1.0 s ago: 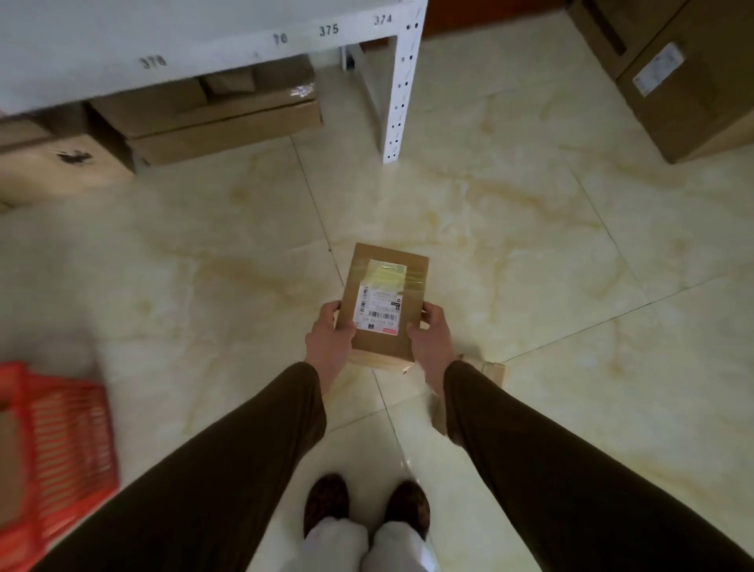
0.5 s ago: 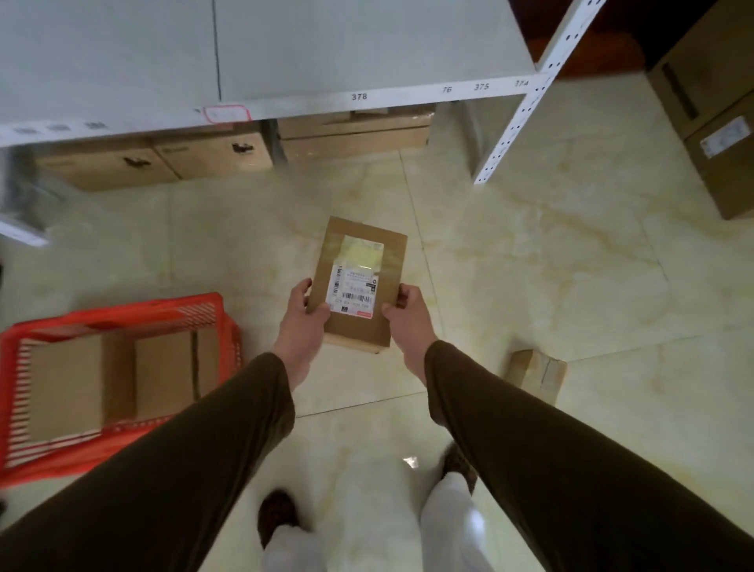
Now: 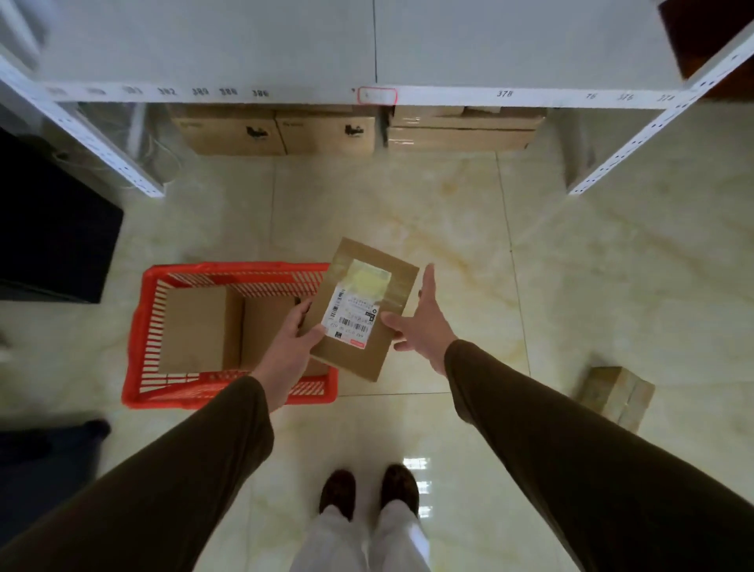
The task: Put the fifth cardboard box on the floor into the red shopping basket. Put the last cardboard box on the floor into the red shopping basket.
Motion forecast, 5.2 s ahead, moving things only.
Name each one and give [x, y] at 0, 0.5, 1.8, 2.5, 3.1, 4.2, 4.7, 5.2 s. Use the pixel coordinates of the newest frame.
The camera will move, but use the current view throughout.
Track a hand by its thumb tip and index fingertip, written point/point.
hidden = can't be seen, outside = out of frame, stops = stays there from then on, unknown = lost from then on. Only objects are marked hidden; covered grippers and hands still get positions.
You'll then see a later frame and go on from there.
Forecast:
cardboard box with white and yellow label: [359, 308] [241, 333] [260, 330] [253, 331] stops
left hand: [323, 327]/[321, 300] [205, 350]/[194, 332] [231, 310]/[233, 287] [226, 317]/[237, 279] [221, 325]/[230, 279] [461, 388]/[458, 349] [590, 397]/[581, 366] [664, 426]/[642, 396]
right hand: [383, 320]/[431, 264] [261, 339]/[297, 301] [281, 360]/[299, 358] [270, 371]/[280, 362] [270, 368]/[281, 365] [534, 417]/[534, 404] [655, 432]/[649, 425] [712, 444]/[702, 433]

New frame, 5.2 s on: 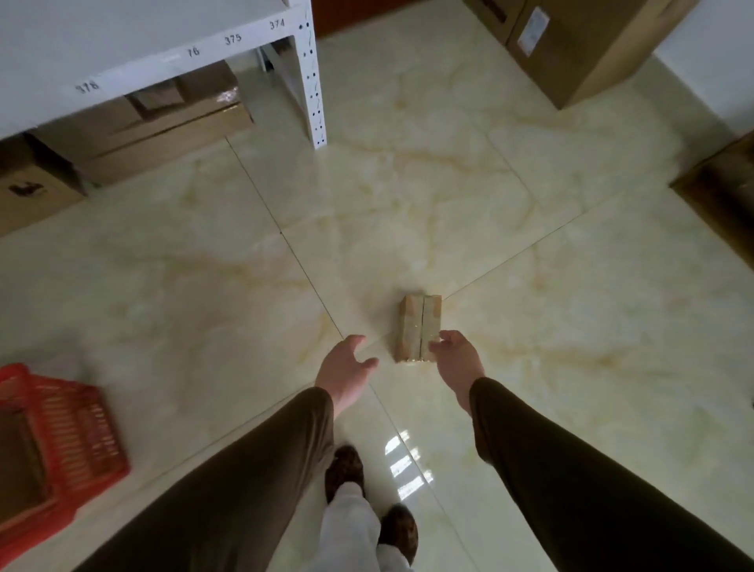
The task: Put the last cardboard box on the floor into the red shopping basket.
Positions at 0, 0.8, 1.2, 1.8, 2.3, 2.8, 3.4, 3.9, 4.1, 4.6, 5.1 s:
small taped cardboard box with white label: [418, 328] [418, 330] [402, 316] [221, 354] [69, 442] outside outside outside [5, 464] [22, 458] [42, 451]
left hand: [376, 356]/[363, 333] [416, 327]/[414, 319] [392, 321]/[385, 306] [162, 386]/[152, 358] outside outside outside outside outside outside outside
right hand: [433, 345]/[437, 334] [436, 330]/[435, 325] [418, 317]/[420, 310] [220, 357]/[225, 350] [5, 445]/[50, 383] outside outside outside outside outside outside

